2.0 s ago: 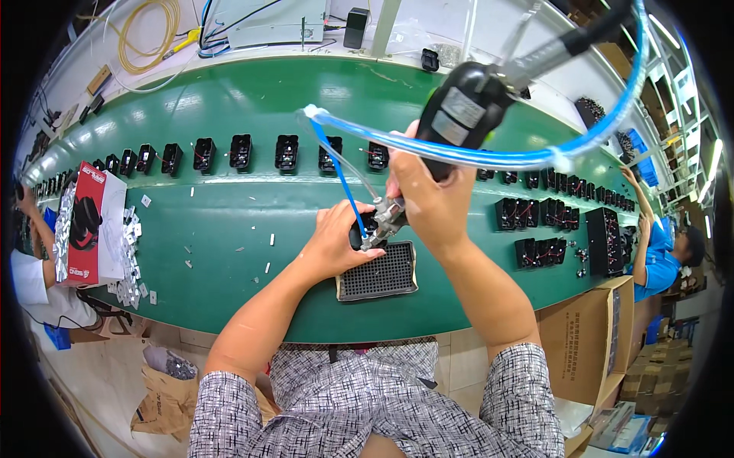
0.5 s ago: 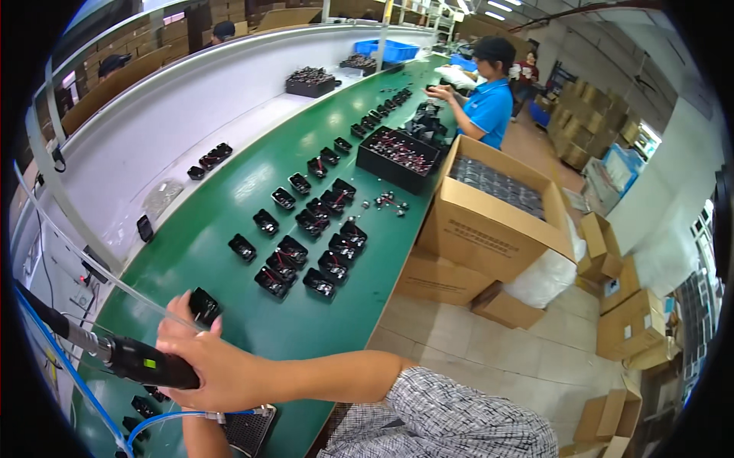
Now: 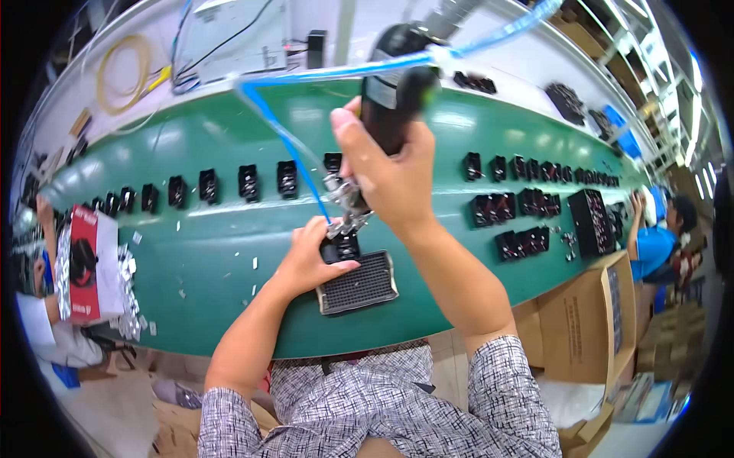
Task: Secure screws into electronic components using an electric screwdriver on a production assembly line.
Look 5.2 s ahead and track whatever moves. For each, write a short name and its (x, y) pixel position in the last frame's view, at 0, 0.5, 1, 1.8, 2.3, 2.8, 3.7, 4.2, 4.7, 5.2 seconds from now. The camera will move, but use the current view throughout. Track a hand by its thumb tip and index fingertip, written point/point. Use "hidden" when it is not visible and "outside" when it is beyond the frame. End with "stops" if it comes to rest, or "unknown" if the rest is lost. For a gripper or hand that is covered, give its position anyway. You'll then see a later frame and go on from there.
black electric screwdriver: (396, 92) (370, 123) (377, 113) (393, 131) (417, 119) (453, 183) (440, 97) (371, 119) (374, 107) (386, 124)
black plastic component housing: hidden hidden hidden hidden hidden (424, 165) (337, 239) (344, 248) stops
left hand: (351, 266)/(341, 225) (354, 269)/(343, 229) (354, 268)/(346, 227) (352, 268)/(344, 227) (396, 190)/(363, 155) (423, 186)/(424, 152) (348, 263)/(338, 220) (353, 268)/(345, 225) stops
right hand: (339, 124)/(347, 117) (327, 161)/(332, 155) (328, 143)/(334, 138) (345, 164)/(348, 157) (366, 168)/(374, 142) (435, 222)/(448, 188) (372, 146)/(379, 128) (323, 165)/(327, 149) (327, 144)/(331, 131) (337, 162)/(342, 149)

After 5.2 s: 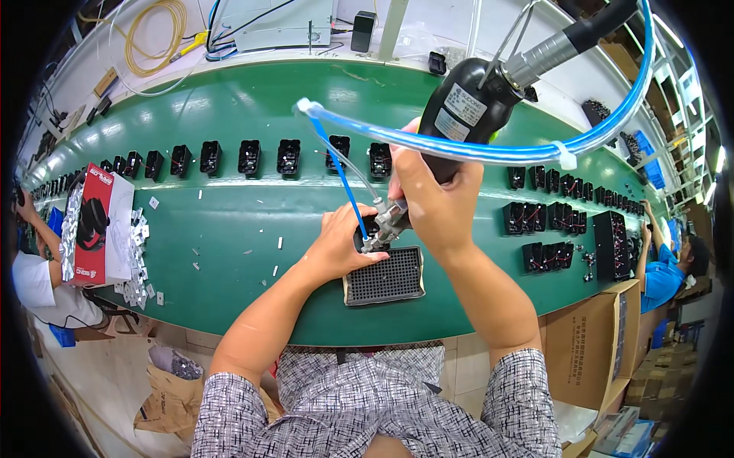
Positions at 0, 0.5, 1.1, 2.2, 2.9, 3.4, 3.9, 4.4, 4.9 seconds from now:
black electric screwdriver: (461, 117) (462, 118) (453, 188) (339, 26) stops
black plastic component housing: (369, 235) (379, 233) (480, 172) hidden hidden hidden hidden hidden hidden
small metal plate: hidden hidden hidden hidden (159, 300) (169, 286) (135, 162) hidden hidden
left hand: (380, 258)/(374, 214) (386, 255)/(380, 212) (472, 190)/(478, 156) (166, 334)/(155, 333) (127, 304)/(143, 300) (127, 304)/(147, 292) (130, 308)/(151, 296) (129, 314)/(141, 300) (129, 311)/(151, 301)
right hand: (393, 148)/(399, 135) (410, 139)/(413, 125) (434, 231)/(443, 208) (231, 235)/(213, 218) (181, 293)/(172, 292) (196, 276)/(189, 274) (154, 158)/(157, 156) (147, 158)/(149, 156) (150, 163)/(152, 163)

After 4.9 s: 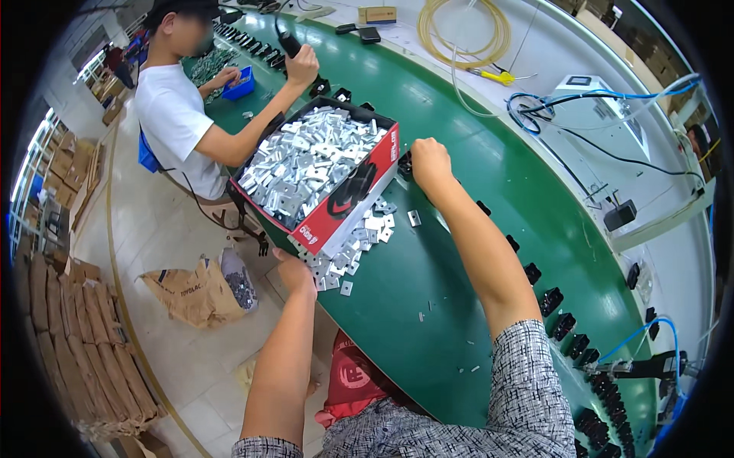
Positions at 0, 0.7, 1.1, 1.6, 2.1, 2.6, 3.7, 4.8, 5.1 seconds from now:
small metal plate: hidden hidden (378, 229) (379, 259) (385, 258) (424, 182) (388, 194) stops
small metal plate: hidden hidden hidden hidden hidden hidden (371, 250) (421, 221) (421, 221)
small metal plate: hidden hidden hidden hidden hidden hidden hidden (364, 244) (398, 262)
right hand: (417, 160)/(417, 160) (411, 219)/(411, 212) (403, 223)/(400, 216) (423, 241)/(417, 235) (422, 243)/(421, 239) (448, 177)/(451, 179) (409, 237)/(406, 230) (379, 238)/(387, 234) (415, 248)/(416, 242)

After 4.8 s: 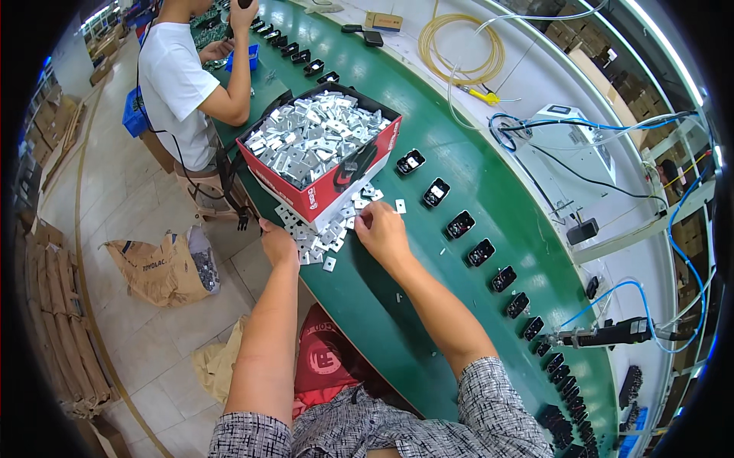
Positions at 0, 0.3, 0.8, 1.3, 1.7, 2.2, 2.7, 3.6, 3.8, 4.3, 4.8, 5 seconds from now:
small metal plate: (360, 215) (392, 234) (465, 224) (457, 217) (449, 207) stops
small metal plate: hidden hidden hidden hidden (370, 209) (391, 224) (452, 271) (470, 234) (471, 233) (470, 232) (464, 226) (464, 226)
right hand: (361, 222)/(369, 218) (395, 234)/(397, 228) (471, 232)/(470, 228) (468, 223)/(462, 218) (376, 212)/(373, 202) (391, 233)/(386, 217) (449, 273)/(450, 267) (473, 241)/(473, 237) (474, 240)/(472, 237) (476, 236)/(474, 234) (353, 232)/(359, 222) (358, 236)/(367, 231)

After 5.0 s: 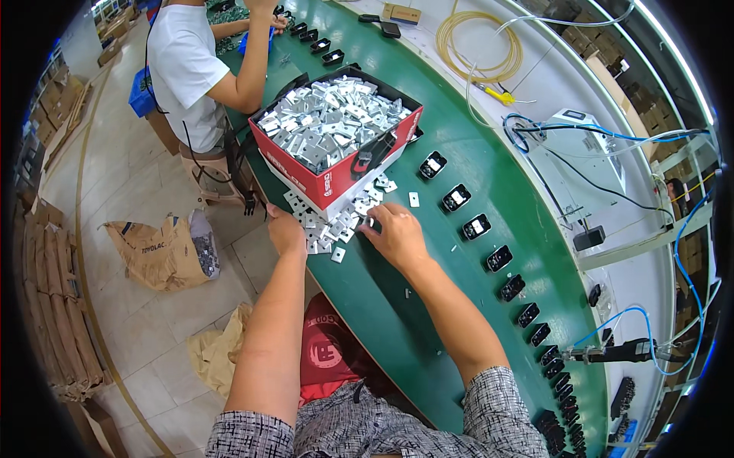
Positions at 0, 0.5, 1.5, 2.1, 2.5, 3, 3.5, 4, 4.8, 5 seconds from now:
small metal plate: (369, 221) (393, 241) (508, 254) stops
small metal plate: (337, 254) (337, 254) (337, 254) (353, 261) (524, 270) (506, 273) stops
loose pile of metal plates: (337, 223) (337, 223) (337, 223) (337, 223) (337, 223) (337, 223) (337, 223) (322, 225) (344, 231) (348, 233)
left hand: (267, 206)/(288, 216) (266, 204)/(290, 214) (262, 203)/(284, 212) (262, 202)/(280, 207) (259, 196)/(276, 200) (256, 197)/(273, 205) (262, 200)/(277, 204) (268, 199)/(262, 202) (340, 230)/(318, 214) (347, 232)/(323, 215)
right hand: (369, 229)/(378, 223) (394, 247)/(395, 240) (396, 270)/(389, 260) (356, 266)/(356, 264) (518, 277)/(521, 276) (503, 278)/(505, 279) (502, 279)/(505, 275) (340, 216)/(356, 194) (343, 207)/(358, 143) (345, 192)/(338, 136)

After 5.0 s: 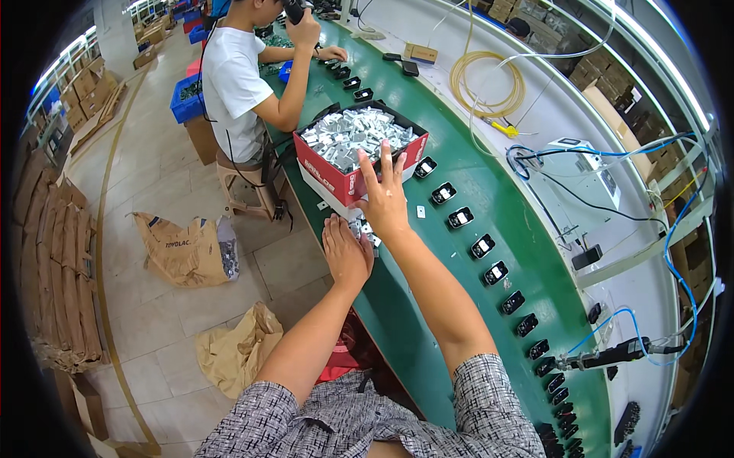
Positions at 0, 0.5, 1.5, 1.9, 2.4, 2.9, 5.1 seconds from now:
small metal plate: hidden hidden (409, 246) (413, 250) (507, 292) hidden (497, 278)
loose pile of metal plates: (362, 232) (367, 227) (382, 245) (387, 249) stops
left hand: (362, 235)/(343, 219) (366, 243)/(347, 226) (367, 254)/(364, 230) (361, 260)/(374, 239) stops
right hand: (363, 199)/(359, 151) (378, 203)/(383, 158) (417, 252)/(414, 244) (423, 260)/(421, 255) (509, 299)/(511, 299) (493, 293)/(493, 292) (518, 313)/(519, 313)

